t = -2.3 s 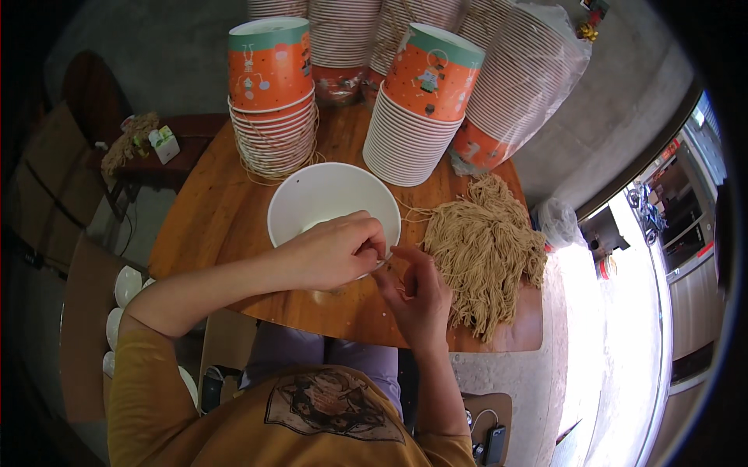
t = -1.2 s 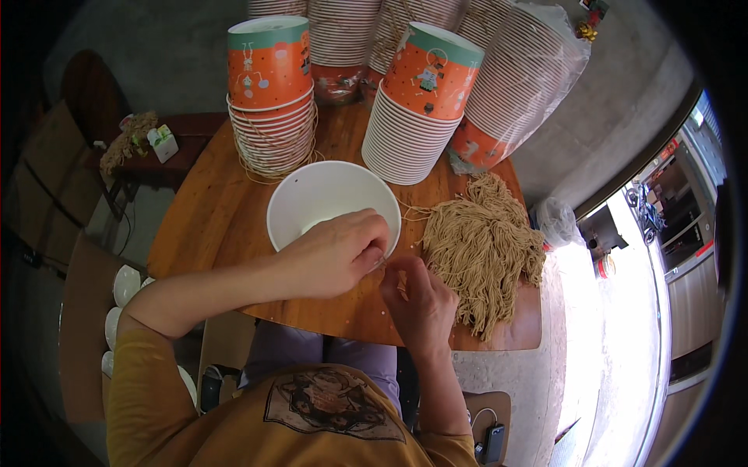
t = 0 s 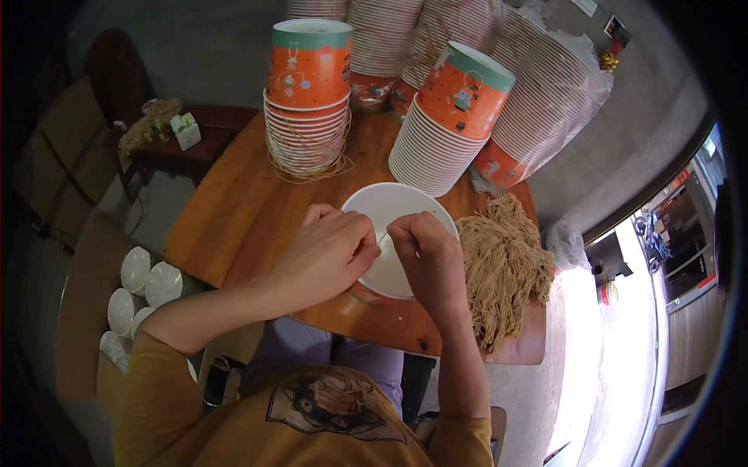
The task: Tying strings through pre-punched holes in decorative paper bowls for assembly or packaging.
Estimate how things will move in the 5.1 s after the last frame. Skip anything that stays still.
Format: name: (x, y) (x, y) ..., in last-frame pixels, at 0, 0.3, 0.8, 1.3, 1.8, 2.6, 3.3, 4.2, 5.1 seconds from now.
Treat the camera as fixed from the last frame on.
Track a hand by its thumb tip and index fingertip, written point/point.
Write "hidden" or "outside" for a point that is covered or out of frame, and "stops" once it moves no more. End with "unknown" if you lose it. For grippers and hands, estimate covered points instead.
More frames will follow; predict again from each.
orange paper bowl with white interior: (397, 239) (400, 237) (398, 235) (396, 232) (347, 225) (358, 226) stops
tan twine string: (382, 238) (391, 240) (393, 233) (395, 223) (385, 207) (401, 220) (406, 214) (395, 214) (394, 215)
left hand: (364, 258)/(361, 252) (362, 265)/(359, 259) (353, 287)/(368, 274) (340, 253)/(350, 249) (314, 183)/(325, 175) (378, 287)/(395, 258) (366, 294)/(382, 265) (365, 258)/(375, 244) (394, 261)/(394, 256)
right hand: (398, 231)/(402, 232) (421, 217)/(426, 225) (416, 217)/(423, 222) (436, 209)/(430, 215) (483, 229)/(475, 223) (448, 256)/(450, 238) (390, 301)/(402, 297) (376, 280)/(391, 281) (401, 268)/(407, 262)

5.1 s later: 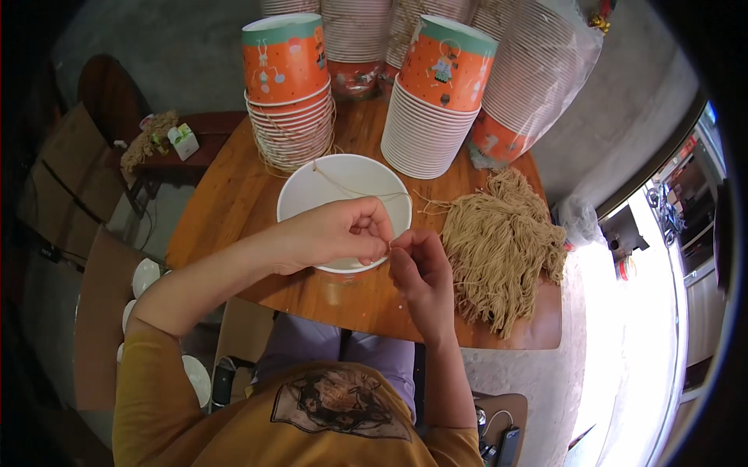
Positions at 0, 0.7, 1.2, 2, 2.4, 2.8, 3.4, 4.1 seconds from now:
tan twine string: (380, 197) (394, 203) (401, 226) (344, 200) (401, 250) (394, 253) (395, 251) (407, 258)
left hand: (383, 246)/(383, 241) (394, 243)/(398, 245) (397, 255)/(396, 263) (398, 251)/(405, 254) (393, 257)/(404, 245) (389, 263)/(408, 238) (383, 260)/(402, 242) (389, 262)/(388, 250)
right hand: (393, 253)/(399, 247) (409, 235)/(408, 225) (414, 238)/(419, 228) (390, 271)/(399, 265) (409, 264)/(415, 256) (401, 258)/(412, 254) (408, 258)/(409, 254) (401, 263)/(410, 260)

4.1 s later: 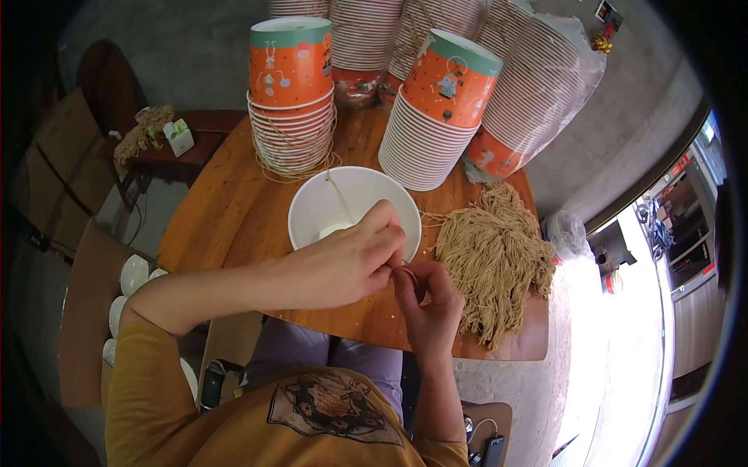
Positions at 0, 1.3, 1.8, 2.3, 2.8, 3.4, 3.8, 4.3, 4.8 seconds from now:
left hand: (386, 274)/(386, 262) (380, 275)/(382, 263) (391, 277)/(402, 249) (392, 275)/(398, 250) (393, 276)/(402, 251) (390, 279)/(404, 257) (387, 274)/(386, 266) stops
right hand: (396, 276)/(406, 272) (390, 284)/(398, 282) (406, 277)/(404, 282) (398, 296)/(405, 291) (401, 285)/(409, 279) (399, 282)/(407, 276) (405, 283)/(410, 280) (402, 289)/(414, 283) (398, 294)/(406, 288)

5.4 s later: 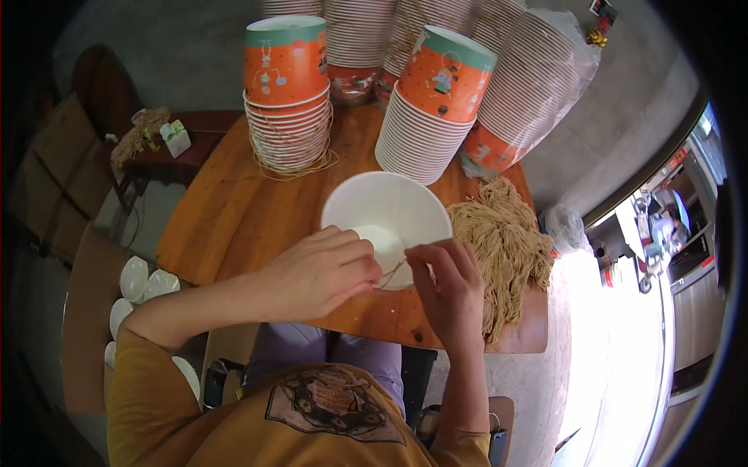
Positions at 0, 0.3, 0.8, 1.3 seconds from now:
tan twine string: (394, 270) (397, 226) (387, 231) (377, 237)
left hand: (370, 290)/(369, 276) (361, 267)/(354, 258) (347, 275)/(348, 267) (342, 289)/(347, 274)
right hand: (419, 262)/(419, 254) (388, 249)/(390, 245) (393, 235)/(399, 238) (392, 231)/(397, 233)

